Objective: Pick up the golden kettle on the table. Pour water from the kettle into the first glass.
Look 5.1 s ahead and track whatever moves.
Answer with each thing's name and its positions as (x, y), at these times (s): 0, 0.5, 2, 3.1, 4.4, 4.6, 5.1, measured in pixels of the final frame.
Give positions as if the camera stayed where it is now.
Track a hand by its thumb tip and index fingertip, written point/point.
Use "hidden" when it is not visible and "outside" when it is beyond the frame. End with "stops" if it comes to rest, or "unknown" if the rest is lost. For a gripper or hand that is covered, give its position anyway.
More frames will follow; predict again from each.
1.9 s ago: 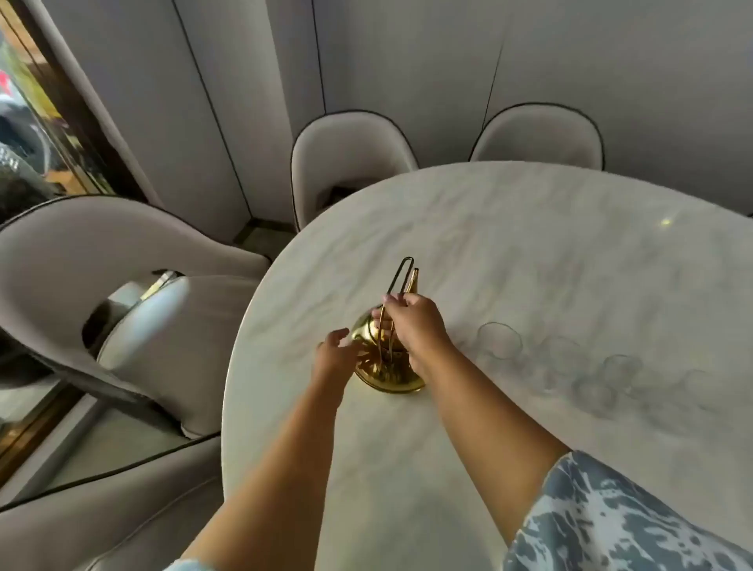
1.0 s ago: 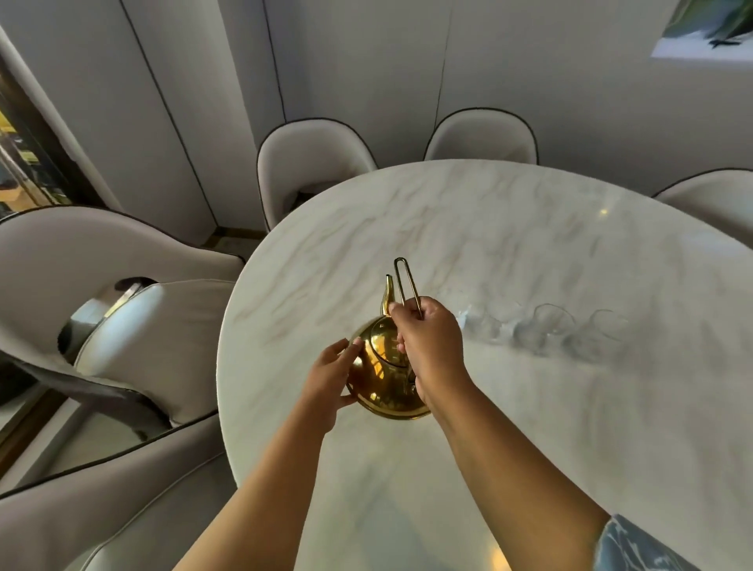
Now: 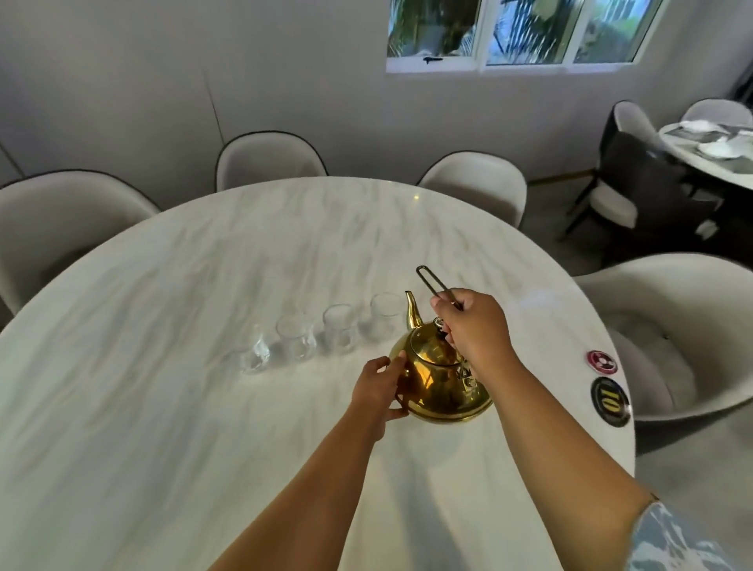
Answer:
golden kettle: (440, 371) (441, 348) (441, 340) (441, 337) (440, 346) (440, 352) (419, 349)
left hand: (405, 353)/(394, 362) (413, 335)/(408, 349) (410, 327)/(404, 331) (411, 324)/(410, 320) (413, 331)/(412, 324) (414, 336)/(409, 326) (392, 336)/(386, 328)
right hand: (436, 292)/(433, 292) (420, 268)/(422, 275) (408, 264)/(419, 272) (415, 264)/(423, 268) (417, 270)/(422, 279) (426, 274)/(424, 282) (400, 267)/(398, 270)

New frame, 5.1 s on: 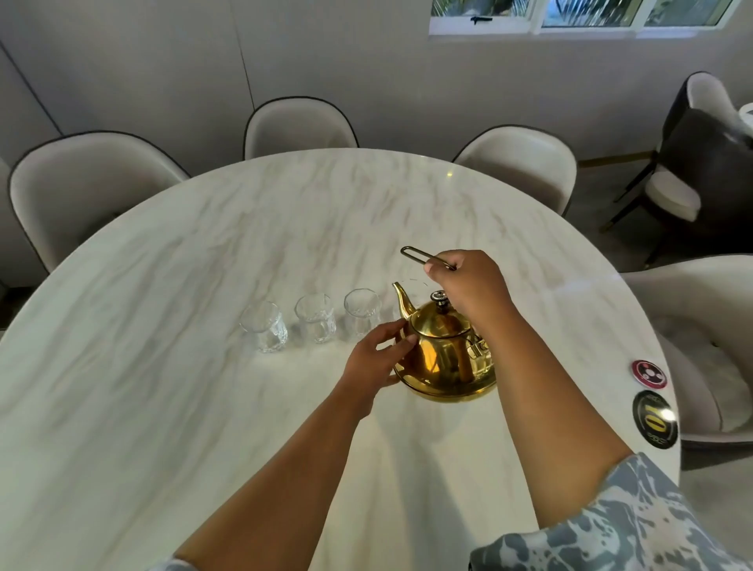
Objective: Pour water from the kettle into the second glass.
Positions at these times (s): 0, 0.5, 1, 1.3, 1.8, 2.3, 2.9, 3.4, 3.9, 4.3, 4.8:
golden kettle: (445, 351) (416, 351) (418, 344) (417, 345) (417, 343) (420, 344) (420, 343) (420, 341) (418, 346) (411, 359) (380, 361)
left hand: (415, 334)/(409, 322) (387, 335)/(383, 327) (387, 331)/(386, 327) (386, 332)/(385, 328) (387, 330)/(386, 326) (388, 331)/(387, 328) (388, 330)/(388, 329) (388, 328)/(388, 327) (386, 331)/(386, 331) (383, 345)/(381, 335) (349, 347)/(346, 334)
right hand: (430, 258)/(428, 261) (387, 258)/(393, 271) (388, 260)/(395, 269) (387, 260)/(394, 269) (388, 259)/(393, 265) (390, 258)/(396, 264) (387, 258)/(393, 263) (385, 255)/(389, 261) (386, 258)/(391, 263) (389, 271)/(392, 283) (356, 270)/(361, 270)

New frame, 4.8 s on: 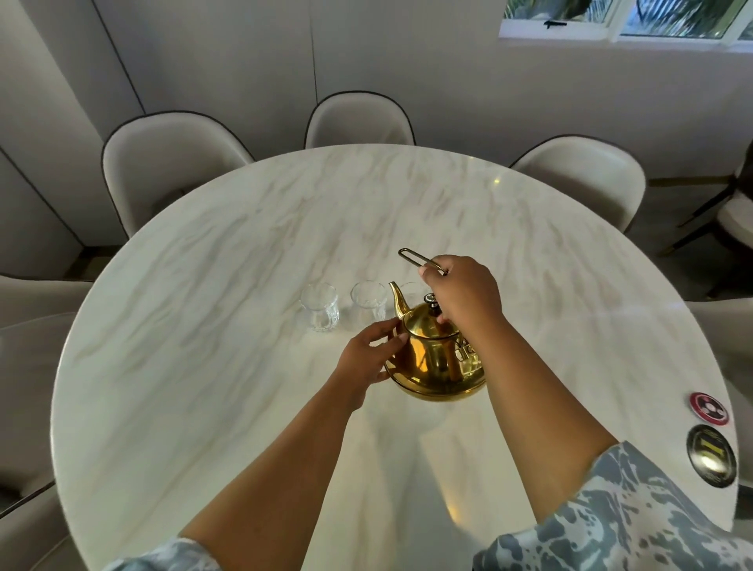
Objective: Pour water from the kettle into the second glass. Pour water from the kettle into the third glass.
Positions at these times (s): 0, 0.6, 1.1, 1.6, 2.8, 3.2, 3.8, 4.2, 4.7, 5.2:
golden kettle: (437, 351) (424, 336) (421, 335) (420, 333) (429, 327) (429, 328) (430, 328) (431, 328) (429, 342) (414, 339)
left hand: (407, 333)/(403, 322) (392, 321)/(392, 316) (387, 319)/(388, 314) (385, 316)/(386, 320) (391, 312)/(392, 316) (391, 311)/(393, 317) (391, 312)/(395, 317) (394, 312)/(396, 318) (400, 328)/(391, 324) (383, 329)/(367, 320)
right hand: (426, 261)/(428, 262) (398, 250)/(408, 262) (398, 250)/(404, 260) (398, 246)/(404, 252) (402, 240)/(406, 248) (399, 240)/(406, 247) (400, 240)/(406, 246) (404, 242)/(409, 248) (407, 248)/(411, 255) (393, 252)/(403, 259)

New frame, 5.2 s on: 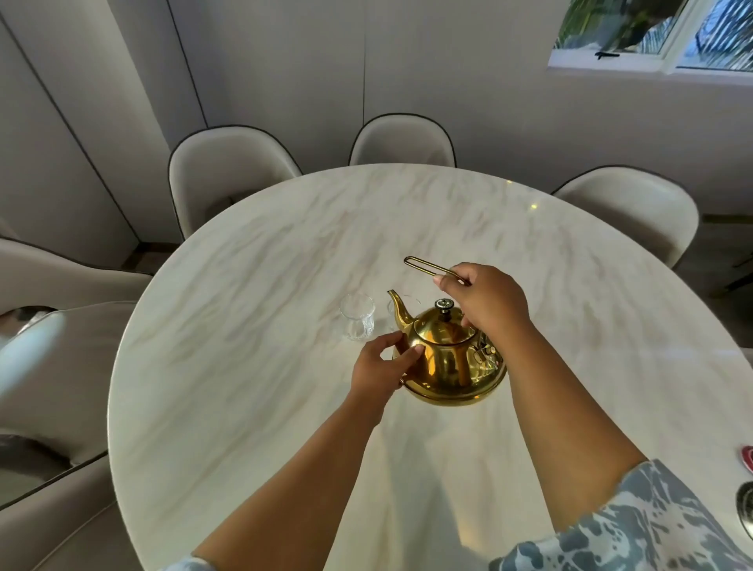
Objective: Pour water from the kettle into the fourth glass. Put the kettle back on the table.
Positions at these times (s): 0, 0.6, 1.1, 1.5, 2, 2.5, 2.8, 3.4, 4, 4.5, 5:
golden kettle: (451, 356) (422, 341) (415, 331) (414, 330) (414, 330) (415, 329) (415, 330) (416, 328) (415, 345) (394, 368) (294, 359)
left hand: (421, 343)/(405, 334) (394, 334)/(387, 335) (384, 322)/(386, 328) (381, 321)/(385, 329) (380, 321)/(384, 330) (380, 321)/(386, 333) (380, 321)/(386, 334) (380, 321)/(386, 334) (380, 334)/(381, 337) (361, 353)/(355, 343) (269, 349)/(257, 335)
right hand: (438, 271)/(445, 277) (402, 257)/(404, 252) (380, 247)/(386, 246) (374, 247)/(383, 253) (372, 247)/(382, 250) (370, 246)/(382, 247) (370, 246)/(383, 246) (369, 246)/(383, 247) (386, 257)/(394, 260) (392, 293)/(396, 291) (287, 294)/(290, 300)

